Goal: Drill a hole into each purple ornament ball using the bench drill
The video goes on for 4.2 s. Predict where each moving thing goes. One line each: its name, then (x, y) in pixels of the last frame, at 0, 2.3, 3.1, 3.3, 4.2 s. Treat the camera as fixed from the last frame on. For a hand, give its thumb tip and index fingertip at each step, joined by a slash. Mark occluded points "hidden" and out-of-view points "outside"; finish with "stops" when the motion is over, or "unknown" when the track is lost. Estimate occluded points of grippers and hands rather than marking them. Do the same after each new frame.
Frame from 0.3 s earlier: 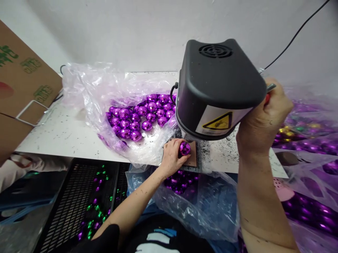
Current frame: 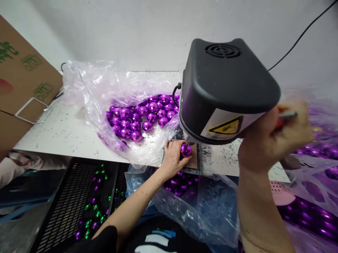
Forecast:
drill press lever with red grip: (280, 118) hidden (274, 95) (275, 96) (273, 130)
shiny purple ornament ball: hidden hidden (171, 148) (177, 151) (185, 150)
left hand: (189, 155)/(186, 144) (151, 128)/(152, 122) (175, 152)/(171, 143) (182, 157)/(179, 143) (189, 155)/(186, 145)
right hand: (260, 113)/(249, 118) (266, 87)/(255, 109) (273, 85)/(253, 105) (274, 85)/(257, 107) (257, 123)/(248, 122)

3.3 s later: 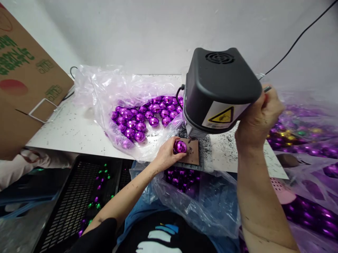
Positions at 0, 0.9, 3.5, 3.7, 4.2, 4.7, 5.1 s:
drill press lever with red grip: (264, 94) (263, 122) hidden hidden (266, 91) (267, 92) (249, 146)
shiny purple ornament ball: (180, 148) (187, 148) hidden hidden hidden hidden hidden
shiny purple ornament ball: (140, 136) (140, 136) (161, 146) (175, 148) (181, 147) (188, 147) (188, 147)
left hand: (184, 153)/(182, 140) (191, 152)/(188, 143) (161, 143)/(165, 138) (178, 147)/(178, 145) (187, 152)/(183, 140) (192, 151)/(189, 141) (191, 152)/(188, 142)
right hand: (261, 85)/(250, 104) (250, 116)/(243, 117) unknown

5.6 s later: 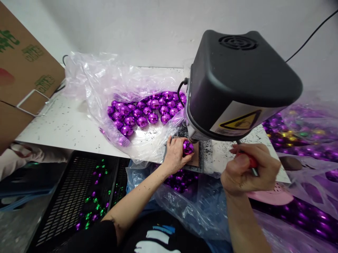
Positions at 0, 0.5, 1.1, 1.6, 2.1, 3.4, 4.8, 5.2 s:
drill press lever with red grip: (251, 162) (242, 162) (290, 94) hidden hidden (292, 89) (242, 162) (232, 159)
shiny purple ornament ball: (188, 147) (188, 147) (186, 159) hidden hidden hidden hidden hidden
shiny purple ornament ball: hidden hidden hidden hidden (142, 119) (187, 148) stops
left hand: (191, 152)/(188, 142) (191, 152)/(188, 142) (191, 166)/(189, 152) (137, 114)/(132, 108) (144, 119)/(142, 114) (190, 153)/(188, 140) stops
right hand: (235, 153)/(233, 148) (230, 156)/(231, 149) (300, 86)/(260, 105) (294, 88)/(270, 107) (290, 84)/(266, 105) (301, 80)/(264, 103) (231, 157)/(230, 148) (223, 157)/(219, 150)

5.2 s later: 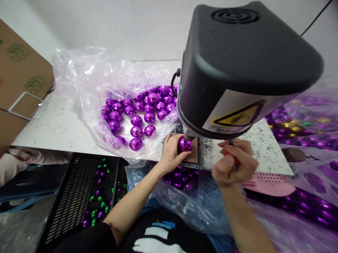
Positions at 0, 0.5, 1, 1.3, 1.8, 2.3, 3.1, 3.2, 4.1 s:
drill press lever with red grip: (231, 156) (306, 96) (310, 92) (305, 76) (302, 76) (302, 72) (303, 73) (303, 80) (249, 160)
shiny purple ornament ball: (149, 130) (149, 130) (152, 128) (153, 127) (154, 134) (173, 142) (186, 143) stops
left hand: (190, 151)/(185, 137) (188, 159)/(184, 144) (157, 137)/(160, 129) (155, 132)/(153, 121) (160, 143)/(158, 127) (177, 141)/(176, 138) (190, 146)/(185, 139) stops
right hand: (222, 153)/(217, 147) (315, 84)/(259, 98) (322, 79)/(272, 106) (313, 61)/(266, 95) (307, 64)/(264, 92) (317, 53)/(263, 91) (304, 58)/(264, 90) (297, 68)/(262, 92) (232, 151)/(230, 147)

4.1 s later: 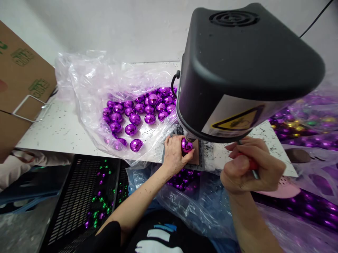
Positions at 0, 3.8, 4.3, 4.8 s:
drill press lever with red grip: (250, 162) (297, 82) (271, 152) (252, 161)
shiny purple ornament ball: (136, 145) (186, 145) stops
right hand: (233, 153)/(231, 149) (292, 63)/(260, 88) (246, 144)/(254, 136) (237, 151)/(233, 147)

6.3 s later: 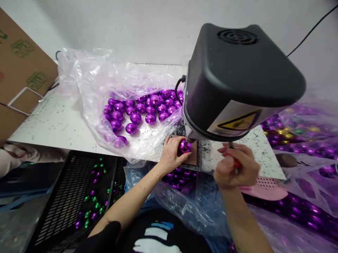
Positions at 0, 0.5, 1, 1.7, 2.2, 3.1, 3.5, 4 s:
drill press lever with red grip: (236, 163) hidden hidden (285, 92) (289, 90) (264, 150) (248, 162) (245, 162)
shiny purple ornament ball: (185, 146) (182, 176) hidden hidden hidden hidden hidden hidden
shiny purple ornament ball: hidden hidden (152, 119) (178, 142) (183, 145) stops
left hand: (190, 151)/(186, 140) (188, 186)/(187, 166) (154, 123)/(153, 113) (181, 145)/(178, 136) (190, 151)/(185, 139) stops

